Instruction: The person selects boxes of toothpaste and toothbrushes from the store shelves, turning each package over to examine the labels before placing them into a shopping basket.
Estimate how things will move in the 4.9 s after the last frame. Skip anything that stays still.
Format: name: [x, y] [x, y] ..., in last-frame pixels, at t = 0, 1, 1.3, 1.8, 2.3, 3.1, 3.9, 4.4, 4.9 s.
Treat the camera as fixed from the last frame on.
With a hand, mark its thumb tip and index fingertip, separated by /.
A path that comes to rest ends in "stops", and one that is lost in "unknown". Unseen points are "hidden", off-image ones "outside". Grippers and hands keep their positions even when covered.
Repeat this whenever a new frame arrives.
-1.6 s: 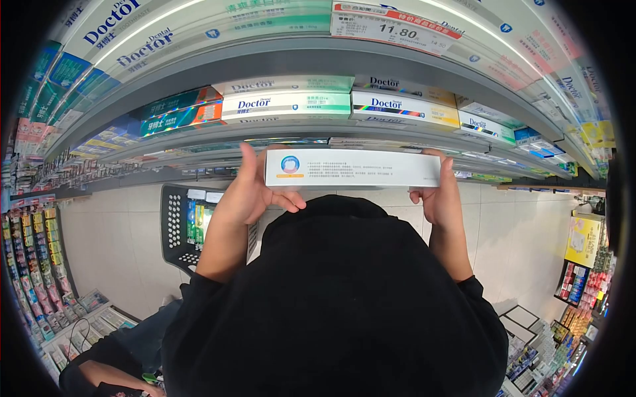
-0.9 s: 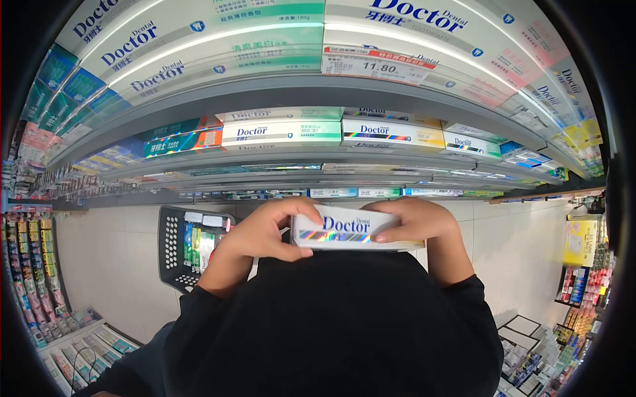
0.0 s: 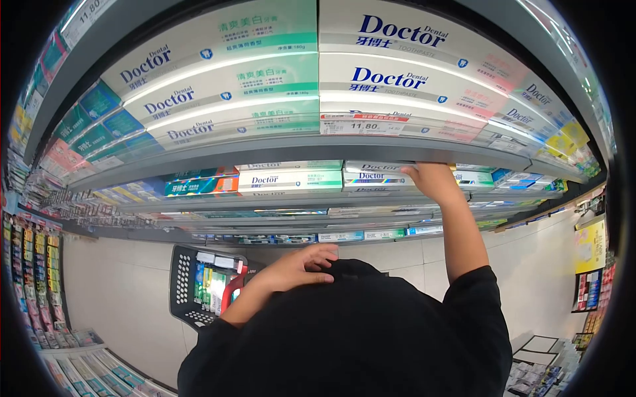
white and green Doctor toothpaste box: [470, 168] [470, 168] [470, 168] [470, 168] [465, 166] [465, 169] [418, 247] [365, 236] [341, 241]
dark shopping basket with red handle: [211, 287] [211, 287] [211, 287] [211, 287] [243, 295] [259, 297] [216, 289] stops
left hand: [328, 279]/[336, 248] [331, 267]/[336, 258] [328, 267]/[333, 259] [254, 254]/[249, 245] [237, 288]/[227, 298] [258, 292]/[237, 299] [403, 273]/[399, 240] [307, 234]/[308, 214] [275, 229]/[283, 214]
right hand: [405, 168]/[409, 151] [397, 164]/[397, 158] [398, 163]/[398, 157] [395, 163]/[396, 155] [462, 164]/[465, 154] [472, 176]/[474, 159] [425, 261]/[424, 239] [415, 249]/[436, 202] [385, 259]/[409, 205]

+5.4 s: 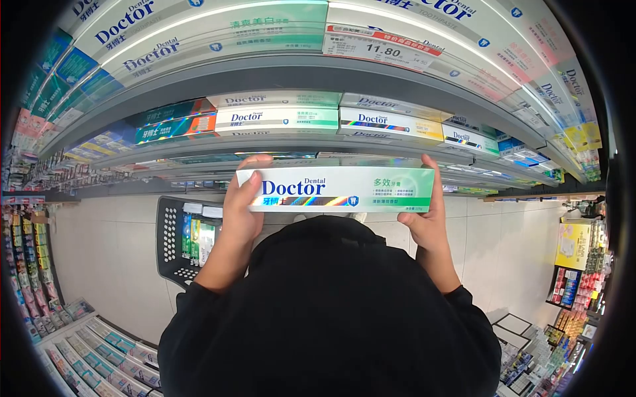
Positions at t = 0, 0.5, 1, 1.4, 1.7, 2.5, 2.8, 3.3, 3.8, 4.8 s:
white and green Doctor toothpaste box: [336, 189] [331, 190] [326, 193] [316, 197] [316, 196] [314, 190] [314, 189] [315, 189] [315, 189] [306, 178]
left hand: [252, 174]/[268, 158] [250, 183]/[262, 149] [268, 218]/[261, 165] [252, 200]/[258, 170] [251, 196]/[258, 170] [248, 209]/[254, 160] [247, 211]/[254, 158] [249, 216]/[253, 158] [247, 213]/[256, 161] [243, 193]/[237, 177]
right hand: [397, 219]/[419, 154] [394, 217]/[423, 157] [411, 202]/[405, 165] [407, 197]/[396, 169] [404, 195]/[394, 170] [401, 190]/[393, 164] [402, 189]/[393, 164] [404, 189]/[394, 161] [412, 186]/[398, 160] [390, 191]/[399, 175]

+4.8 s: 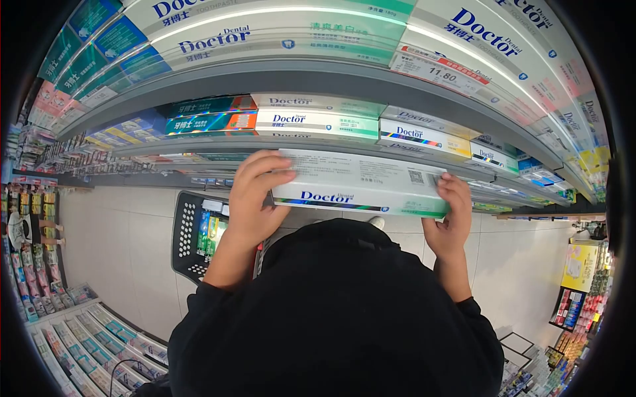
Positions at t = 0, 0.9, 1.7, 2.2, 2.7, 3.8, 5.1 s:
white and green Doctor toothpaste box: [361, 185] [381, 209] [394, 212] [389, 200] [398, 225] [492, 198] [503, 151]
left hand: [292, 194]/[292, 177] [303, 205]/[306, 218] [318, 212]/[324, 214] [307, 190]/[318, 172] [316, 200]/[325, 211] [460, 215]/[467, 187] [391, 239]/[385, 224]
right hand: [428, 203]/[441, 188] [432, 218]/[461, 241] [449, 226]/[466, 233] [444, 228]/[453, 222] [447, 245]/[461, 261] [501, 208]/[508, 186] [514, 153]/[514, 147]

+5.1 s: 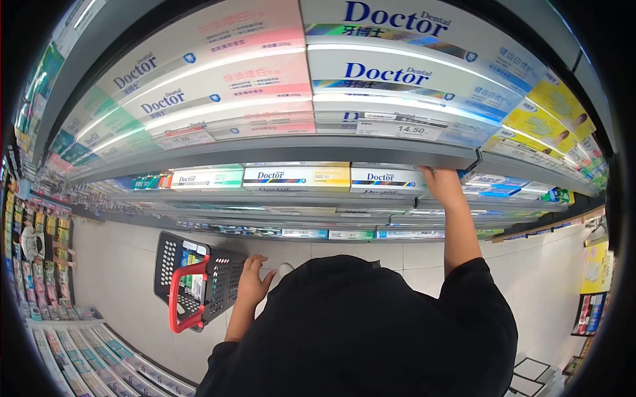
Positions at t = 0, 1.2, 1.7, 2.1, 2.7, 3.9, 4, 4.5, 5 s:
dark shopping basket with red handle: [199, 279] [199, 279] [200, 277] [196, 277] [186, 277] [131, 271] [128, 270] [110, 264] [97, 253]
left hand: [273, 274]/[266, 260] [181, 298]/[172, 293] [191, 306]/[186, 308] [185, 304]/[184, 307] [165, 296]/[167, 297] [110, 281]/[112, 282] [107, 280]/[108, 282] [90, 275]/[92, 277] [80, 265]/[81, 266]
right hand: [421, 165]/[422, 158] [383, 217]/[386, 211] [307, 269]/[304, 266] [249, 290]/[242, 286] [171, 291]/[171, 287] [111, 277]/[113, 275] [107, 275]/[109, 274] [93, 272]/[94, 271] [81, 262]/[82, 261]

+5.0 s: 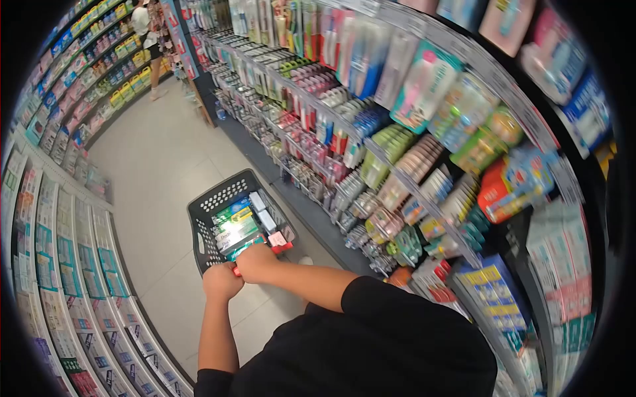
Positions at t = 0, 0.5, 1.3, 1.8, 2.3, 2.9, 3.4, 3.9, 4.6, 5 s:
dark shopping basket with red handle: [240, 223] [220, 178] [187, 140] [175, 123] [168, 112] [164, 106] stops
gold and black toothbrush pack: hidden hidden [227, 12] [227, 12] [227, 12] [222, 17] [192, 46] [183, 50] [178, 57] [184, 58]
left hand: [240, 274]/[236, 272] [209, 206]/[206, 206] [188, 131]/[187, 135] [172, 108]/[170, 110] [157, 99]/[155, 101] [161, 81]/[164, 80] [167, 65]/[171, 65] [165, 61]/[170, 60] [164, 64]/[170, 65] [167, 68]/[173, 70]
right hand: [248, 272]/[251, 269] [216, 204]/[211, 200] [189, 131]/[191, 126] [175, 108]/[173, 104] [194, 28]/[202, 19] [208, 18]/[213, 17] [185, 42]/[187, 43] [172, 48]/[176, 48] [171, 50]/[173, 52] [175, 53]/[175, 57]

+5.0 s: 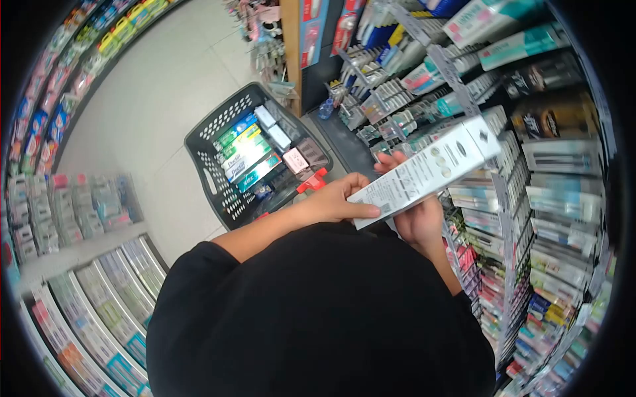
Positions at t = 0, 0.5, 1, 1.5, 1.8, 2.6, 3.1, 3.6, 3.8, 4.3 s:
gold and black toothbrush pack: [423, 173] [411, 170] [408, 167] [397, 168] [388, 158] [271, 179] [290, 180] [292, 175] [293, 175] [287, 177]
left hand: [374, 209]/[376, 191] [370, 218]/[374, 192] [372, 214]/[373, 185] [366, 203]/[369, 199] [350, 185]/[353, 155] [270, 186]/[268, 173] [286, 188]/[286, 179] [291, 181]/[293, 179] [291, 182]/[293, 179] [286, 188]/[291, 186]
right hand: [422, 173]/[395, 153] [449, 163]/[402, 146] [448, 163]/[404, 144] [420, 165]/[423, 158] [397, 167]/[408, 138] [340, 183]/[342, 171] [383, 210]/[383, 209] [393, 219]/[392, 217] [393, 220]/[392, 219] [387, 215]/[386, 213]

